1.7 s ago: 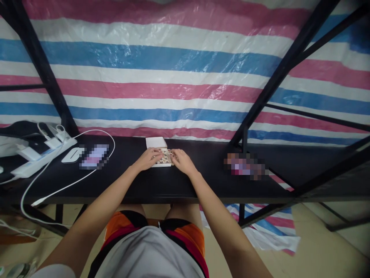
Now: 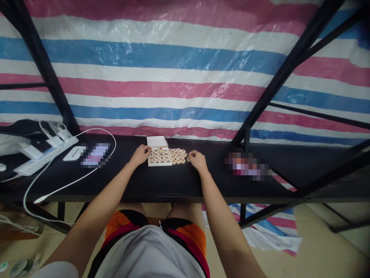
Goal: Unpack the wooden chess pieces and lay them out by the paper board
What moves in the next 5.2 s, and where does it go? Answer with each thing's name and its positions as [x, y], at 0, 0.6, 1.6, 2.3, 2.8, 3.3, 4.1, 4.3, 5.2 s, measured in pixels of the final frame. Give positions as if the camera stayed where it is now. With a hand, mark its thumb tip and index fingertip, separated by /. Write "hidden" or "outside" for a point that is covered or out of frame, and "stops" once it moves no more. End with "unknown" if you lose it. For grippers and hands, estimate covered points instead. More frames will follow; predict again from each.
right hand: [191, 157]/[189, 156] [190, 156]/[187, 153] [188, 157]/[185, 154] [186, 154]/[180, 152] [184, 153]/[180, 150] [185, 154]/[180, 150] [186, 152]/[182, 151] [182, 150]/[180, 149] [168, 149]/[167, 147]

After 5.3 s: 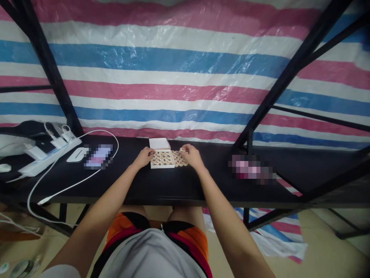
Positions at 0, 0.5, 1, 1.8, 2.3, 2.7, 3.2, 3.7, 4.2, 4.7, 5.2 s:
right hand: [182, 152]/[182, 148] [196, 165]/[193, 161] [193, 152]/[192, 149] [187, 150]/[185, 147] [186, 150]/[184, 147] [189, 149]/[185, 149] stops

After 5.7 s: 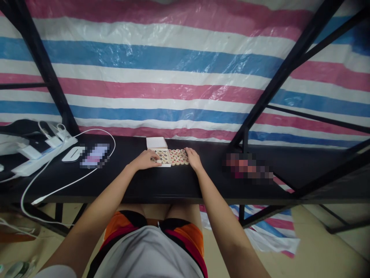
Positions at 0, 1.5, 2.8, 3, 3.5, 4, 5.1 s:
left hand: [161, 164]/[160, 161] [154, 154]/[155, 151] [146, 153]/[149, 151] [146, 154]/[148, 150] [146, 154]/[147, 148] [146, 153]/[147, 147] [157, 158]/[157, 156]

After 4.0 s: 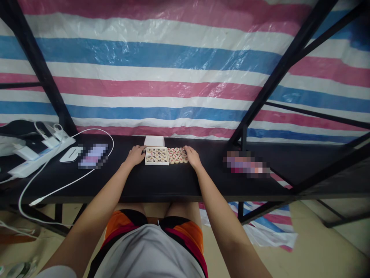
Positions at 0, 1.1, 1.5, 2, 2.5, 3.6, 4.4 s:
left hand: [145, 152]/[146, 146] [156, 157]/[156, 155] [155, 157]/[156, 157] [148, 154]/[149, 154] [152, 160]/[150, 158] [148, 152]/[147, 153] [152, 163]/[150, 161]

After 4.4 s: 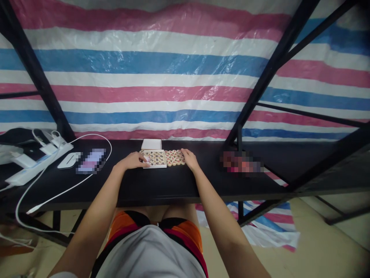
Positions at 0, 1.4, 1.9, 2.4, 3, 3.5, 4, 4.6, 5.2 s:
left hand: [150, 166]/[148, 164] [140, 157]/[138, 159] [142, 158]/[139, 160] [142, 162]/[141, 159] [142, 161]/[141, 159] [145, 160]/[141, 162] [147, 167]/[146, 166] [151, 158]/[153, 157] [150, 159]/[149, 157]

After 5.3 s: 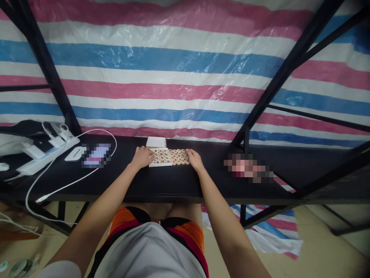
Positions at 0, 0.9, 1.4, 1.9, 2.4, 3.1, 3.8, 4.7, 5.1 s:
left hand: [154, 156]/[153, 155] [147, 150]/[149, 147] [137, 152]/[139, 151] [141, 155]/[140, 153] [140, 153]/[142, 149] [150, 152]/[151, 149] [160, 158]/[160, 157] [133, 146]/[131, 147] [136, 152]/[135, 152]

